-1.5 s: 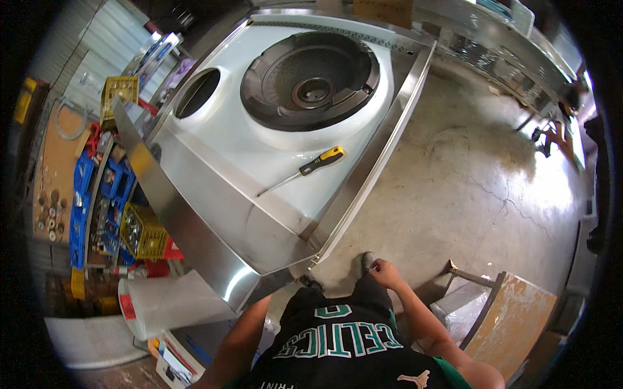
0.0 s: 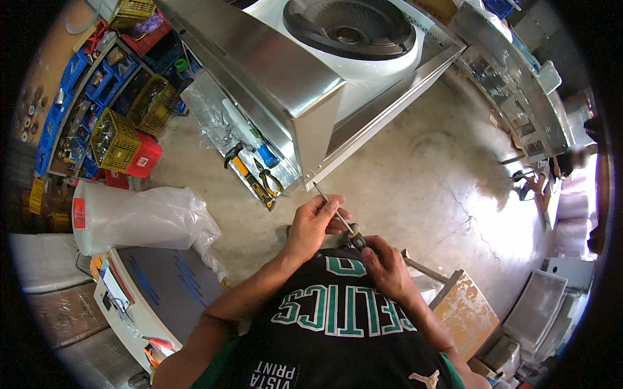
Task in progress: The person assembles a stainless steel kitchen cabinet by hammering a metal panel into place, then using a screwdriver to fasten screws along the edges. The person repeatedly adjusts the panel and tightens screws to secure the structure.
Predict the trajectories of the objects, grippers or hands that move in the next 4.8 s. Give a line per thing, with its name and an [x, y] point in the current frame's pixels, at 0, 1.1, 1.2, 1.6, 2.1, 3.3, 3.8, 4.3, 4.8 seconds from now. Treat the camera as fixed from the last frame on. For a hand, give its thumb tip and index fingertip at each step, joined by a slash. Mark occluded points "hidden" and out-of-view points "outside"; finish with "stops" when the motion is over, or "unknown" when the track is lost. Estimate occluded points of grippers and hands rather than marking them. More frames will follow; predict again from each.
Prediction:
black and yellow screwdriver: [348, 228] [344, 229] [346, 226] [343, 228] [337, 230] [335, 231] [341, 229] [370, 216] [368, 205]
left hand: [333, 201]/[342, 200] [325, 196]/[335, 198] [325, 195]/[337, 194] [315, 193]/[325, 190] [312, 188]/[319, 185] [303, 182]/[307, 183] [302, 182]/[307, 182] [301, 182]/[309, 181] [300, 180]/[303, 181]
right hand: [364, 251]/[365, 243] [355, 245]/[361, 224] [360, 241]/[367, 218] [358, 250]/[367, 231] [353, 257]/[359, 241] [353, 255]/[354, 243] [361, 255]/[364, 233] [387, 245]/[390, 223] [389, 235]/[391, 211]

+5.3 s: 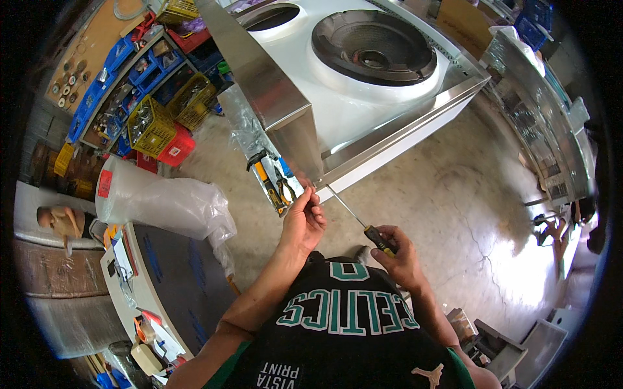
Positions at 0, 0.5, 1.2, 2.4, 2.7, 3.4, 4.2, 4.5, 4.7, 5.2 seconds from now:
black and yellow screwdriver: [363, 225] [356, 225] [362, 226] [349, 232] [347, 231] [352, 229] [349, 240] [335, 234] stops
left hand: [306, 191]/[310, 190] [304, 192]/[311, 192] [312, 189]/[315, 196] [308, 190]/[314, 189] [307, 189]/[314, 191] [309, 187]/[316, 188] [310, 188]/[317, 187] [290, 182]/[299, 187] [290, 181]/[301, 181] [289, 177]/[300, 184]
right hand: [375, 253]/[379, 232] [366, 251]/[370, 232] [383, 235]/[361, 238] [356, 251]/[352, 247] [356, 249]/[351, 241] [360, 243]/[354, 236] [351, 242]/[346, 231] [326, 239]/[323, 231] [331, 224]/[322, 237] [325, 222]/[324, 226]

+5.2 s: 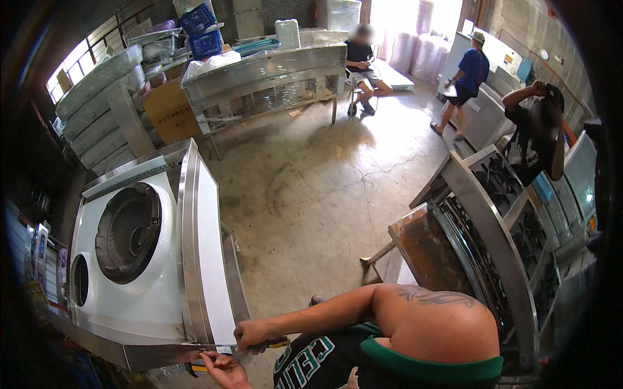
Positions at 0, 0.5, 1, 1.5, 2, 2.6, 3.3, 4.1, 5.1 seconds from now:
right hand: [238, 350]/[243, 351] [235, 350]/[239, 350] [233, 350]/[237, 350] [231, 340]/[239, 342] [227, 341]/[234, 343] [222, 340]/[232, 342] [212, 336]/[217, 337] [202, 343]/[206, 342] [202, 346]/[205, 340]

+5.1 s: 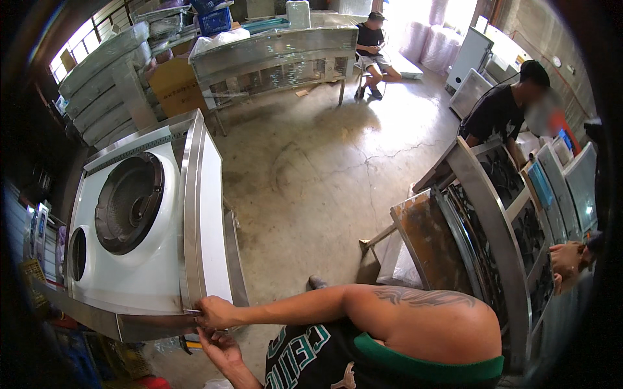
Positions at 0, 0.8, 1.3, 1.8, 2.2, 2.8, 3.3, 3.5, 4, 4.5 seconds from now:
black and yellow screwdriver: hidden [231, 308] [229, 306] [233, 306] [216, 301] [232, 310] [219, 308] [228, 309] [221, 296] [210, 243]
left hand: [196, 328]/[202, 327] [207, 317]/[212, 319] [205, 316]/[209, 315] [206, 317]/[210, 315] [204, 318]/[208, 318] [215, 321]/[217, 317] [223, 322]/[228, 320] [225, 323]/[229, 321] [223, 320]/[227, 318] [174, 260]/[168, 259]
right hand: [198, 320]/[201, 314] [205, 309]/[209, 307] [203, 306]/[210, 306] [203, 305]/[211, 310] [204, 311]/[210, 306] [204, 308]/[213, 311] [201, 313]/[213, 311] [200, 311]/[213, 312] [203, 300]/[207, 294] [179, 235]/[189, 238]

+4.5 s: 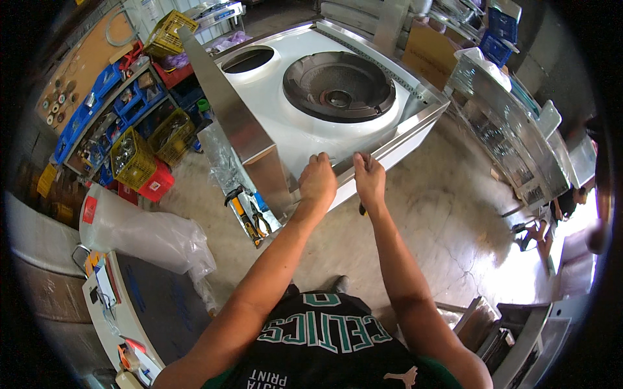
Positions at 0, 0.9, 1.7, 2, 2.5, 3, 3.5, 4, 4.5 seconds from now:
black and yellow screwdriver: [365, 189] [205, 250] [169, 135] [177, 108] [181, 82] [190, 71] [198, 66] stops
left hand: [331, 164]/[327, 157] [206, 253]/[212, 247] [167, 145]/[171, 149] [171, 117]/[175, 119] [177, 86]/[182, 86] [185, 72]/[191, 72] [192, 64]/[199, 62] [194, 65]/[200, 61] [200, 64]/[202, 68]
right hand: [357, 157]/[356, 166] [196, 230]/[196, 238] [164, 127]/[166, 129] [175, 98]/[176, 102] [187, 76]/[186, 80] [200, 70]/[198, 74] [205, 70]/[205, 71] stops

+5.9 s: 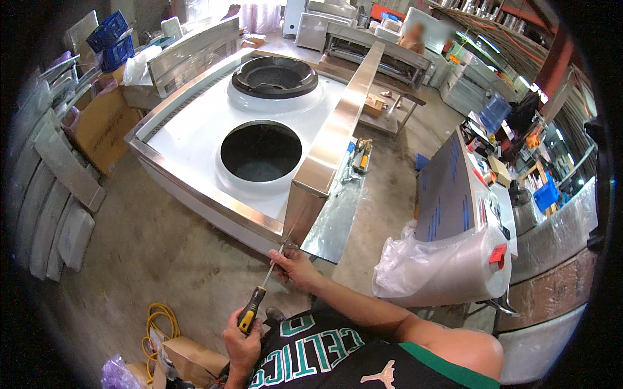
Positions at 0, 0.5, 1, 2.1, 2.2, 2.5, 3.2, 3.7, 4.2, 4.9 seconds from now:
black and yellow screwdriver: [262, 286] [265, 286] [266, 287] [292, 292] [292, 291] [296, 288] stops
left hand: [257, 318]/[249, 313] [260, 322]/[244, 307] [256, 313]/[257, 306] [281, 242]/[281, 247] [282, 241]/[284, 248] [283, 246]/[278, 244] stops
right hand: [272, 251]/[270, 264] [273, 251]/[271, 266] [271, 255]/[270, 268] [291, 270]/[295, 276] [293, 270]/[296, 275] [297, 266]/[300, 271] [296, 264]/[300, 271] [299, 265]/[298, 270] [301, 265]/[301, 271] [302, 266]/[303, 272]

